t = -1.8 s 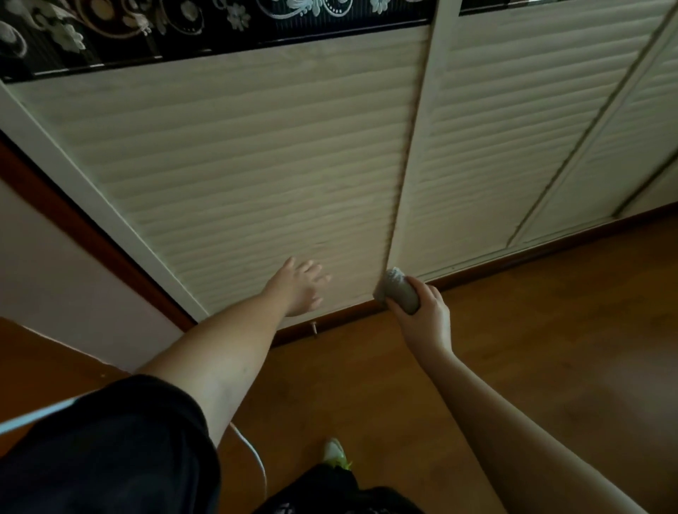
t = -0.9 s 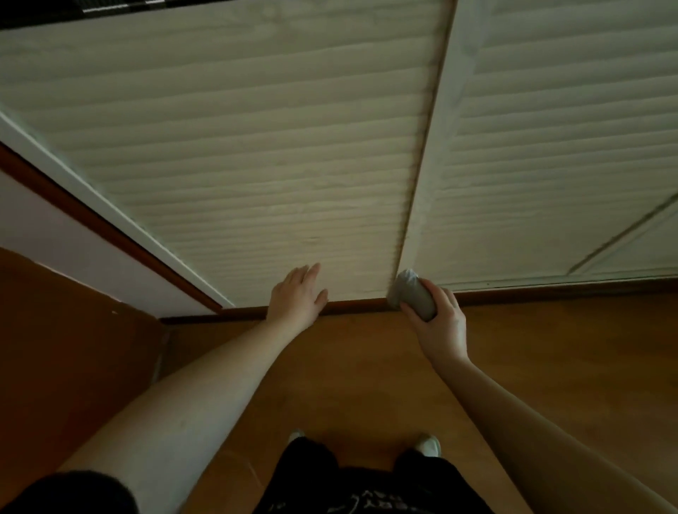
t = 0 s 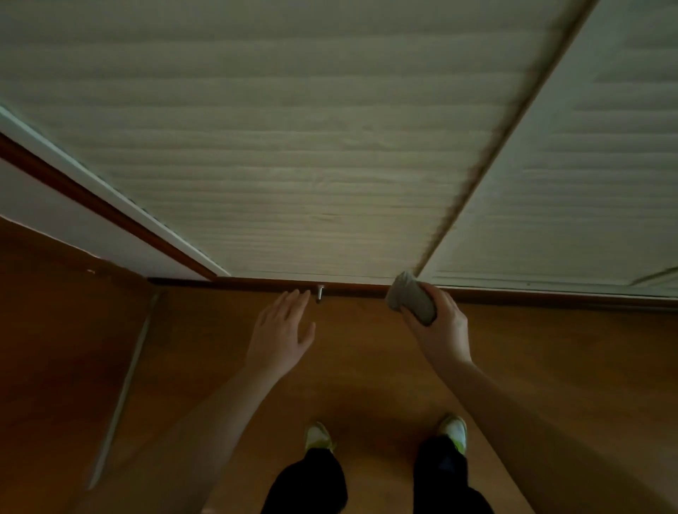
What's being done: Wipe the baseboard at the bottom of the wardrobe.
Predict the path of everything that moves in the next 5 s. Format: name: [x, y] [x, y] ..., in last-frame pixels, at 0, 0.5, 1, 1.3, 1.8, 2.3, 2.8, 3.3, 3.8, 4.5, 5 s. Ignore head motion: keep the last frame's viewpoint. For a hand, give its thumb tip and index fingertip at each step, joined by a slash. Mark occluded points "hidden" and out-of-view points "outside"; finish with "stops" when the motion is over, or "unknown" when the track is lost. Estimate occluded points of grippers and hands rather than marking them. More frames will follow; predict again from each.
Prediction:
rolled gray cloth: [411, 297] [371, 301] [352, 305] [343, 305] [357, 302] [413, 306] [392, 307] [348, 302] [381, 302] [436, 307] [362, 299]
left hand: [315, 320]/[304, 288] [321, 314]/[312, 297] [325, 325]/[320, 311] [345, 351]/[336, 329] [351, 354]/[344, 327] [371, 344]/[361, 319] [371, 342]/[366, 315] [355, 346]/[351, 322] [362, 343]/[355, 318] [370, 343]/[365, 315] [354, 344]/[345, 318]
right hand: [402, 312]/[418, 285] [365, 310]/[374, 294] [348, 312]/[354, 299] [341, 311]/[346, 300] [356, 307]/[363, 298] [412, 312]/[420, 304] [389, 313]/[397, 303] [348, 306]/[352, 296] [379, 306]/[386, 298] [431, 311]/[443, 307] [361, 304]/[365, 293]

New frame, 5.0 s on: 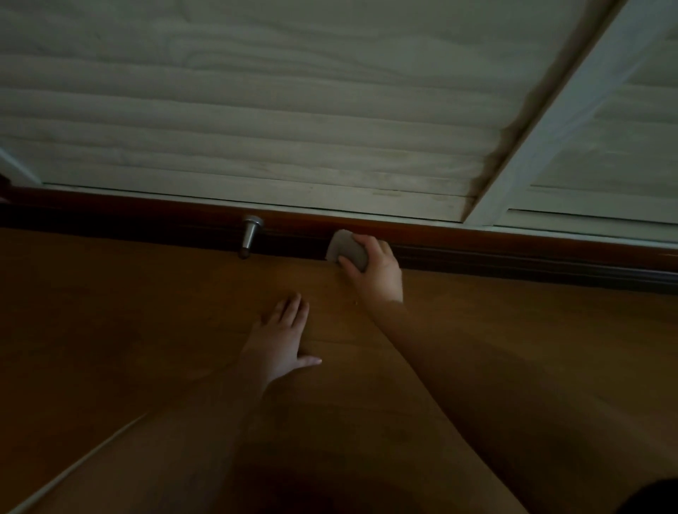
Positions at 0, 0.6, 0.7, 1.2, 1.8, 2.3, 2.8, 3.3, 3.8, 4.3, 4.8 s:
rolled gray cloth: [346, 249] [371, 246] [396, 249] [506, 259] [458, 282] [376, 275] [502, 281] [497, 282] [450, 265] [534, 281] [484, 283]
left hand: [322, 359]/[306, 300] [343, 359]/[329, 300] [358, 358]/[347, 300] [379, 364]/[383, 306] [381, 361]/[381, 304] [334, 366]/[331, 306] [391, 355]/[373, 292] [415, 359]/[406, 296] [397, 368]/[401, 310] [427, 358]/[433, 301] [442, 362]/[445, 299]
right hand: [343, 259]/[354, 237] [370, 255]/[379, 235] [396, 258]/[406, 238] [504, 269]/[516, 247] [455, 292]/[467, 271] [374, 283]/[384, 261] [499, 292]/[514, 275] [493, 291]/[509, 270] [447, 274]/[458, 255] [531, 289]/[542, 271] [480, 293]/[494, 272]

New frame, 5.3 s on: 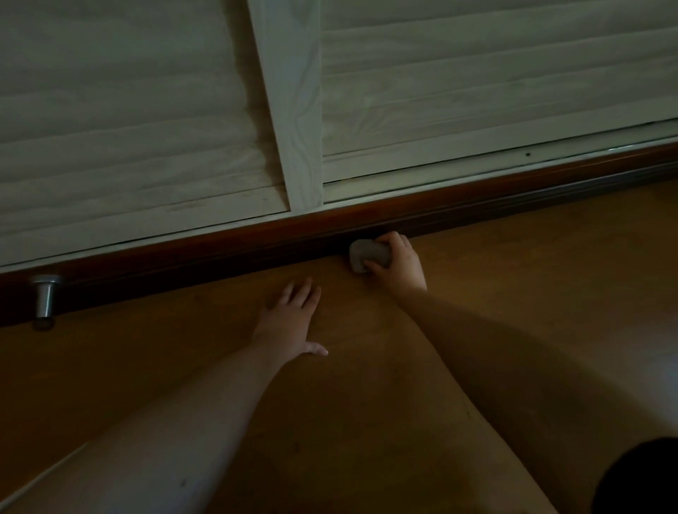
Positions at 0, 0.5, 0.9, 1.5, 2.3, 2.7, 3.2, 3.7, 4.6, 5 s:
rolled gray cloth: [369, 254] [446, 237] [462, 220] [346, 260] [403, 221] [339, 237] [355, 264] [386, 277] [505, 240] [591, 207]
left hand: [326, 353]/[318, 284] [324, 352]/[319, 284] [325, 352]/[318, 283] [326, 351]/[318, 284] [319, 355]/[318, 286] [313, 356]/[313, 305] [274, 348]/[274, 306] [263, 339]/[258, 298] [274, 404]/[267, 322] [339, 413]/[316, 320]
right hand: [370, 263]/[378, 241] [447, 247]/[457, 225] [452, 229]/[474, 220] [344, 273]/[351, 246] [393, 234]/[412, 216] [331, 250]/[346, 225] [350, 276]/[357, 250] [376, 286]/[394, 262] [488, 256]/[519, 213] [583, 230]/[593, 177]

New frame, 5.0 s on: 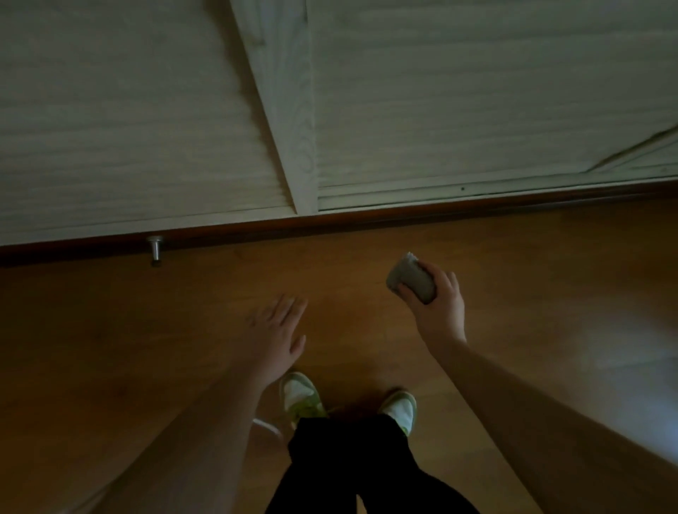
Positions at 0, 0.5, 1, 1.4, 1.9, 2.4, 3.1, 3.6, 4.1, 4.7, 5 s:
rolled gray cloth: [411, 278] [431, 233] [412, 245] [375, 238] [423, 230] [473, 226] [433, 235] [389, 233] [443, 226] [505, 227] [435, 224]
left hand: [305, 334]/[302, 298] [328, 319]/[315, 283] [402, 300]/[383, 271] [394, 304]/[373, 271] [394, 309]/[378, 273] [418, 289]/[409, 251] [410, 292]/[399, 256] [396, 298]/[378, 264] [422, 283]/[404, 248] [432, 280]/[417, 243] [409, 277]/[398, 248]
right hand: [401, 288]/[421, 263] [424, 243]/[435, 216] [408, 254]/[414, 235] [375, 245]/[378, 231] [422, 235]/[430, 224] [472, 230]/[479, 217] [433, 242]/[438, 225] [390, 238]/[394, 223] [443, 231]/[449, 218] [501, 233]/[513, 222] [434, 231]/[439, 214]

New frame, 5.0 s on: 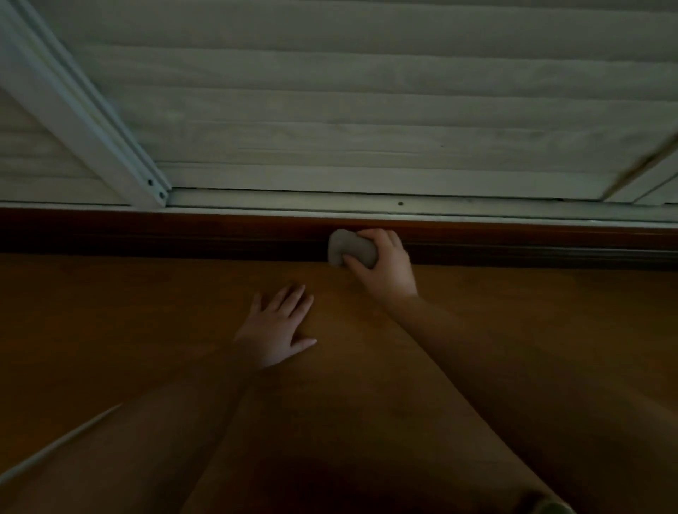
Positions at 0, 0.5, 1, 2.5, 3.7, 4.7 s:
rolled gray cloth: [352, 248] [290, 244] [378, 248] [411, 272] [520, 286] outside
left hand: [317, 340]/[311, 292] [297, 350]/[282, 303] [339, 355]/[334, 302] [339, 354]/[335, 302] [386, 373]/[384, 325] [676, 354]/[523, 275]
right hand: [348, 258]/[360, 233] [288, 248]/[301, 231] [373, 254]/[387, 238] [410, 279]/[420, 260] [510, 297]/[533, 278] outside

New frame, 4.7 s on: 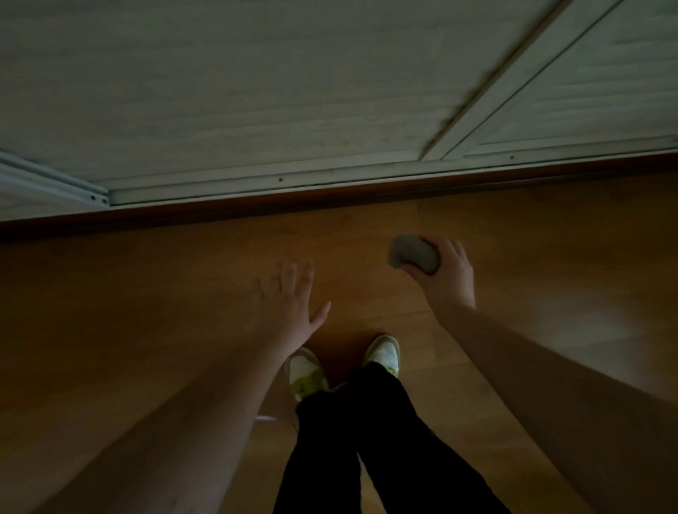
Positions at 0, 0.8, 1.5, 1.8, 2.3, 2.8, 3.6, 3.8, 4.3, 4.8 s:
rolled gray cloth: [413, 253] [409, 218] [375, 211] [409, 208] [484, 201] [430, 208] [397, 207] [425, 203] [481, 198] [396, 205]
left hand: [331, 299]/[306, 260] [379, 290]/[360, 251] [370, 256]/[354, 230] [377, 263]/[363, 233] [399, 260]/[387, 227] [388, 256]/[378, 222] [380, 259]/[366, 227] [386, 256]/[376, 221] [394, 253]/[387, 216] [374, 253]/[363, 220]
right hand: [404, 268]/[421, 241] [402, 226]/[413, 208] [374, 217]/[382, 203] [407, 213]/[417, 201] [478, 208]/[493, 199] [426, 214]/[438, 198] [395, 212]/[403, 199] [423, 209]/[433, 196] [476, 203]/[491, 193] [392, 212]/[402, 196]

